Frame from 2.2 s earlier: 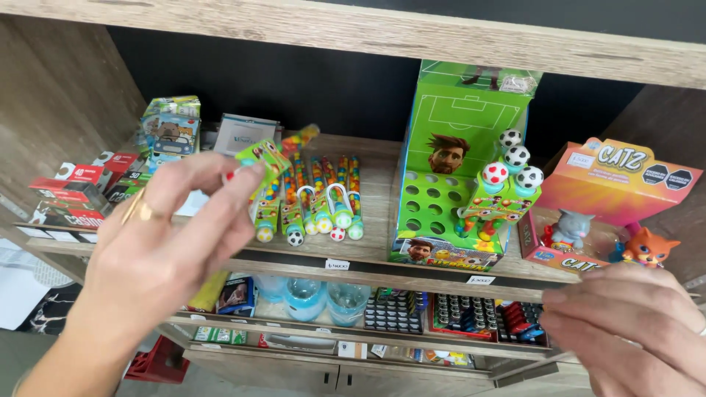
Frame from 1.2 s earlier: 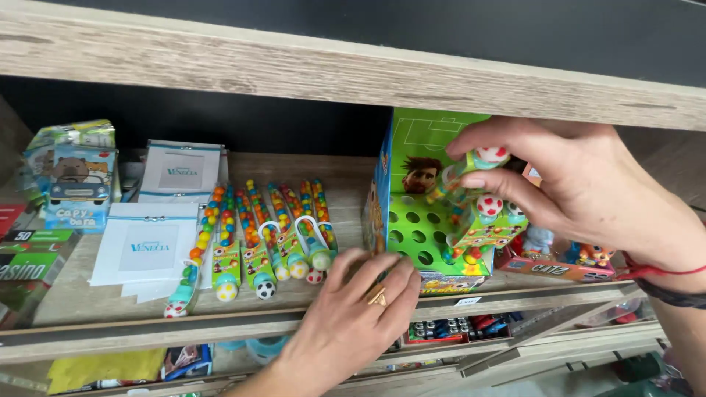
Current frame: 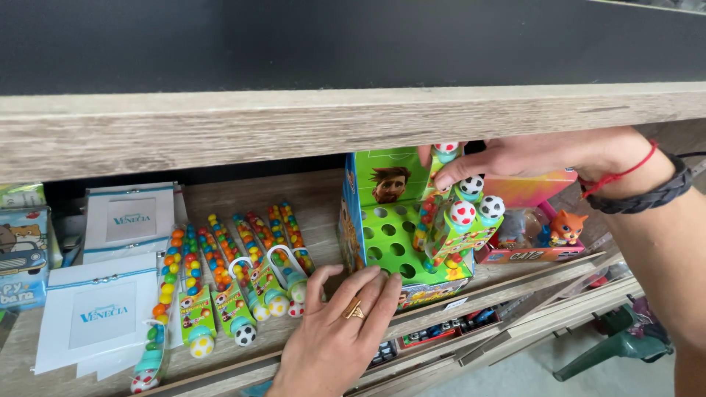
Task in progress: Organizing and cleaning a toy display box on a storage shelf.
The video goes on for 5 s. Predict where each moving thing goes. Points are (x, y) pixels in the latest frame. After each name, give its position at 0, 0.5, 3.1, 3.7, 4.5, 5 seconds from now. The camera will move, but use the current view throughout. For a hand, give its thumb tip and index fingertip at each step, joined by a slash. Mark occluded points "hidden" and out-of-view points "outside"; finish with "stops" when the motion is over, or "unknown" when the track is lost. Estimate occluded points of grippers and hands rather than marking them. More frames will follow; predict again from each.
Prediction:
candy tube with red soccer ball cap: (435, 195) (434, 194) (445, 220) stops
candy tube with green soccer ball cap: (282, 257) (282, 257) (282, 257) (292, 276) (467, 214) (434, 218)
left hand: (388, 312)/(396, 274) (385, 310)/(395, 273) (226, 312)/(240, 297) (285, 256)/(275, 238) (399, 310)/(389, 289) (376, 292)/(379, 273)
right hand: (464, 172)/(443, 196) (450, 176)/(452, 188) (491, 313)/(483, 254) (473, 355)/(475, 336) (456, 227)/(497, 154) (439, 202)/(440, 165)

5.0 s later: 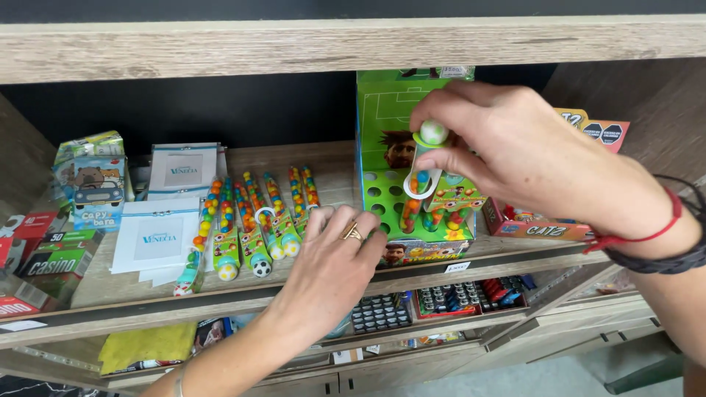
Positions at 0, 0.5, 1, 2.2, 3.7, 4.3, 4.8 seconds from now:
candy tube with green soccer ball cap: (420, 180) (419, 187) (418, 197) hidden (423, 203) stops
candy tube with green soccer ball cap: (280, 213) (280, 213) (280, 213) (298, 197) (424, 147) (408, 144) (416, 156)
left hand: (374, 253)/(378, 236) (372, 253)/(380, 232) (373, 257)/(377, 235) (309, 197)/(302, 179) (365, 252)/(359, 230) (379, 258)/(374, 244) (376, 258)/(378, 236)
right hand: (423, 164)/(423, 128) (400, 178)/(457, 144) (431, 186)/(444, 166) (380, 210)/(359, 186) (462, 163)/(460, 106) (427, 114)/(408, 91) (436, 141)/(419, 127)

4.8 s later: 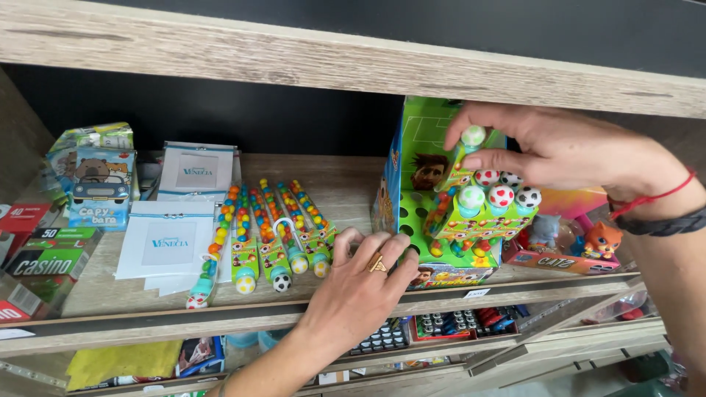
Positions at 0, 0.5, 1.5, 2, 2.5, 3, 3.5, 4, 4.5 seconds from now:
candy tube with green soccer ball cap: (456, 176) (456, 181) (463, 195) stops
candy tube with black soccer ball cap: (269, 241) (269, 241) (269, 241) (277, 240) (265, 229) (435, 336) outside (515, 146) (514, 150)
left hand: (407, 275)/(413, 254) (407, 272)/(411, 254) (301, 244)/(318, 238) (276, 276)/(297, 274) (270, 233)/(260, 205) outside (441, 314)/(448, 267) (439, 303)/(436, 270) (441, 300)/(440, 269)
right hand: (475, 164)/(458, 149) (479, 173)/(453, 167) (510, 161)/(482, 139) (549, 200)/(532, 180) (572, 266)/(573, 246) outside/(493, 390) outside (533, 123)/(529, 111) (527, 124)/(521, 108)

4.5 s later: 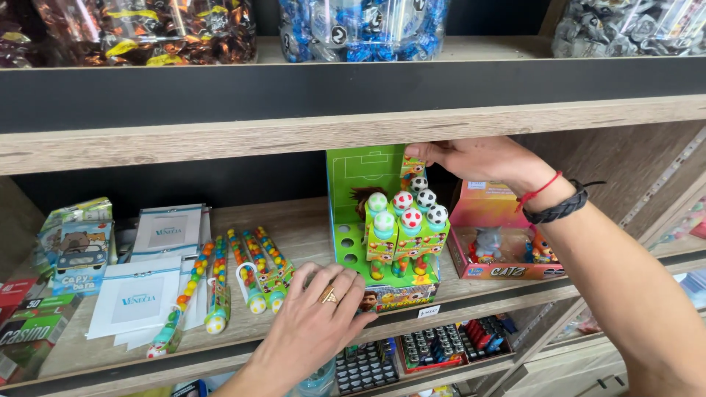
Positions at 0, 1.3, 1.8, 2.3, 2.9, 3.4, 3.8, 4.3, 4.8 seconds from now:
candy tube with red soccer ball cap: (184, 298) (184, 298) (181, 287) (195, 377) (315, 336) (307, 164) (358, 174) (374, 171) (379, 177)
left hand: (372, 312)/(363, 283) (134, 305)/(167, 307) (160, 318)/(177, 323) outside/(143, 357) (302, 354)/(290, 314) (276, 163)/(260, 155) (358, 160)/(347, 167) (378, 169)/(378, 156) (384, 172)/(383, 159)
right hand: (414, 151)/(412, 140) (478, 201)/(472, 188) unknown

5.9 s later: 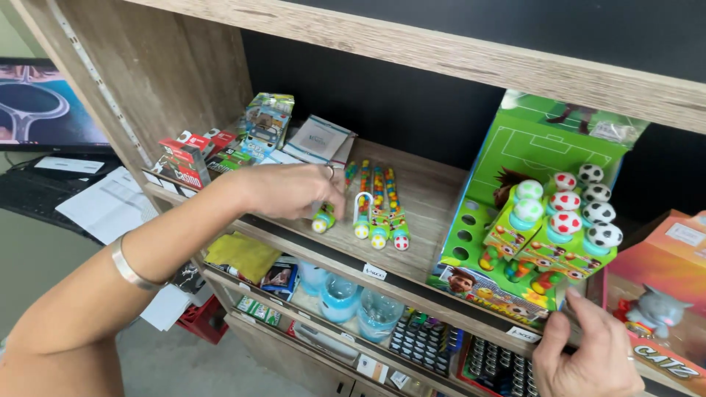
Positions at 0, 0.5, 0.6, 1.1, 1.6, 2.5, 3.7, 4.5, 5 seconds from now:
candy tube with yellow soccer ball cap: (335, 198) (332, 191) (334, 191) (328, 174) (352, 194) stops
candy tube with red soccer ball cap: (396, 208) (396, 208) (396, 208) (396, 208) (404, 209) (381, 135) (544, 167) (563, 163) (548, 173)
left hand: (305, 211)/(338, 218) (303, 229)/(312, 226) (304, 227)/(313, 225) (304, 203)/(309, 194) (406, 241)/(414, 248) (359, 137)/(339, 101) (539, 136)/(523, 164) (579, 173)/(547, 163) (477, 164)/(493, 157)
right hand: (562, 312)/(579, 295) (554, 313)/(572, 296) (553, 314)/(573, 297) (521, 358)/(547, 342) (518, 373)/(537, 358) (566, 316)/(573, 300) (549, 317)/(565, 302) stops

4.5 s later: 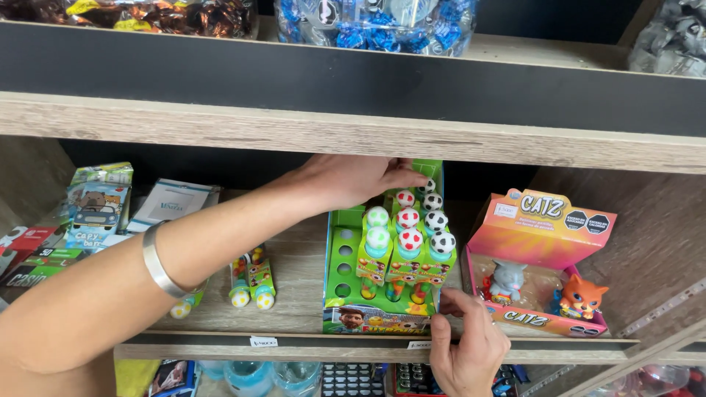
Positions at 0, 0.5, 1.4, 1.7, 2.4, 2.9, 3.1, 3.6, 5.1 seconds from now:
candy tube with yellow soccer ball cap: (192, 294) (192, 294) (179, 252) (158, 241) (85, 250) (281, 232) (301, 216) (333, 193) (338, 211)
candy tube with red soccer ball cap: (404, 172) (383, 194) stops
left hand: (417, 178)/(392, 175) (317, 203)/(331, 191) (177, 289)/(186, 281) (158, 258)/(154, 255) (38, 255)/(14, 232) (269, 211)/(283, 191) (292, 200)/(317, 179) (336, 158)/(348, 148) (244, 251)/(249, 250)
right hand: (436, 311)/(446, 294) (439, 313)/(450, 294) (463, 285)/(475, 272) (461, 292)/(464, 282) (445, 302)/(454, 289) (441, 304)/(447, 291) (439, 303)/(445, 293) (440, 302)/(446, 291) (441, 297)/(449, 288)

